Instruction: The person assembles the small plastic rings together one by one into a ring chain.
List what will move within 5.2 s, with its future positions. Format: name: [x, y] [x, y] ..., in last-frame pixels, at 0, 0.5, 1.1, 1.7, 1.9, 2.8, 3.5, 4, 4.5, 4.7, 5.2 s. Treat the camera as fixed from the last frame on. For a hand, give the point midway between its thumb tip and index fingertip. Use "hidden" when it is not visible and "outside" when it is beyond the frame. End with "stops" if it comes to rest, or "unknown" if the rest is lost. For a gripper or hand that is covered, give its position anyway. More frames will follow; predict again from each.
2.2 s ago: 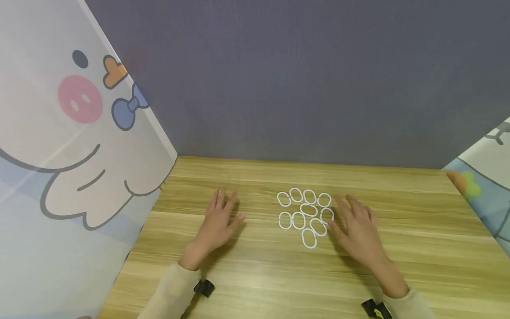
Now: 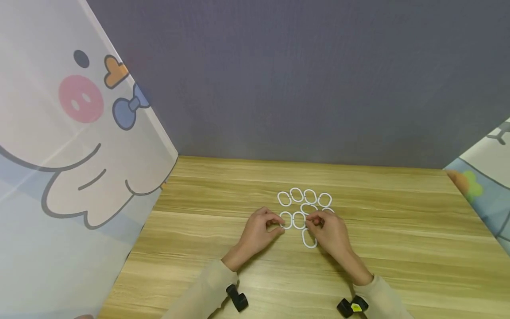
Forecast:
white plastic ring: [285, 221] [284, 221] [282, 221] [278, 219] [278, 219] [280, 214] [278, 210] [281, 212] [281, 213] [283, 215] [284, 216]
left hand: [284, 231] [282, 234] [283, 235] [278, 231] [277, 230] [273, 217] [273, 212] [276, 217] [277, 218] stops
right hand: [308, 226] [305, 226] [305, 226] [304, 227] [304, 227] [306, 220] [305, 214] [303, 216] stops

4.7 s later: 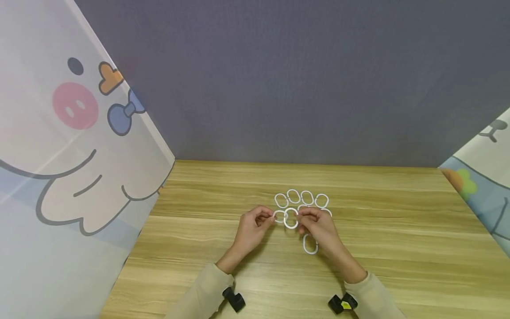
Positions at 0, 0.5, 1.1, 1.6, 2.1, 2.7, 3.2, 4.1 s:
white plastic ring: [280, 216] [281, 217] [285, 222] [286, 222] [284, 224] [280, 226] [279, 227] [275, 223]
white plastic ring: [291, 218] [291, 216] [291, 213] [290, 212] [288, 213] [284, 216] [283, 216] [279, 213]
right hand: [298, 219] [298, 220] [299, 219] [297, 220] [295, 221] [292, 225] [292, 225] [286, 209]

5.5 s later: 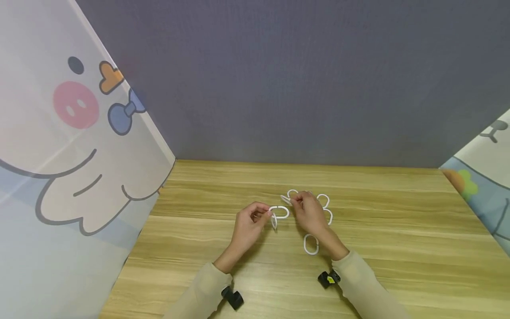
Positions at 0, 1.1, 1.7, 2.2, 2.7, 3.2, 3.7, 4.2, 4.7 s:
white plastic ring: [287, 200] [290, 200] [283, 202] [281, 204] [284, 210] [282, 214] stops
right hand: [293, 204] [298, 200] [291, 203] [288, 207] [293, 209] [288, 213] stops

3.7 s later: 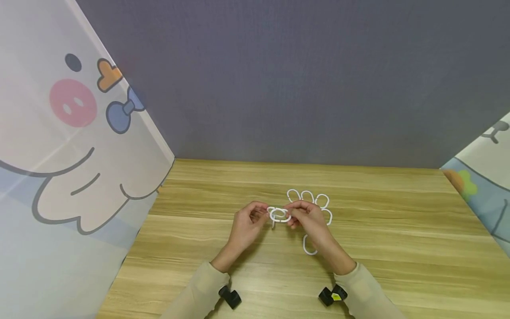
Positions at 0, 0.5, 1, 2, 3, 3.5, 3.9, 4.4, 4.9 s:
right hand: [287, 212] [288, 213] [286, 212] [300, 201] [304, 207] [302, 212] [303, 219] [304, 216] [305, 204]

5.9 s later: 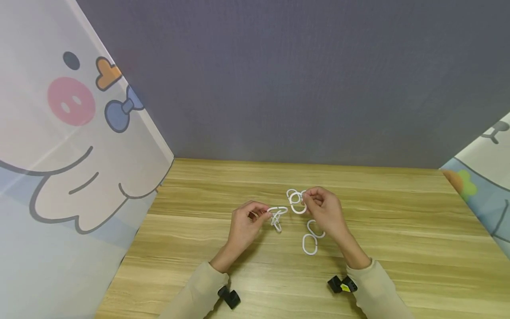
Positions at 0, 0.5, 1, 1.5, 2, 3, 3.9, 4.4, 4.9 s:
white plastic ring: [277, 210] [277, 210] [277, 211] [277, 211] [278, 211] [278, 215] [275, 217] [271, 218] [272, 220]
white plastic ring: [298, 203] [293, 207] [287, 208] [287, 209] [291, 205] [284, 203] [277, 207] [274, 209] [275, 212]
right hand: [305, 199] [300, 202] [292, 203] [291, 205] [299, 202] [295, 208] [286, 215] [290, 213] [297, 207]

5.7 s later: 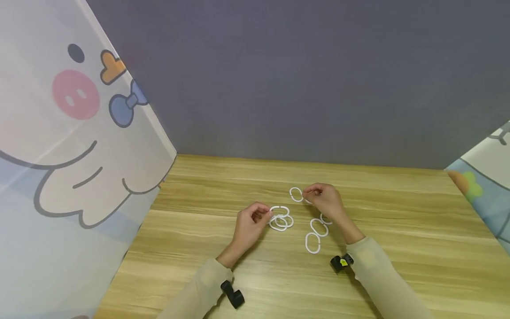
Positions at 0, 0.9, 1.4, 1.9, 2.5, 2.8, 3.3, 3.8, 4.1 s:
white plastic ring: [296, 194] [296, 197] [297, 196] [298, 198] [297, 201] [293, 203] [290, 204] [287, 206] [287, 207]
right hand: [305, 196] [304, 198] [304, 199] [306, 202] [304, 206] [301, 207] [297, 204] [294, 206] [293, 207]

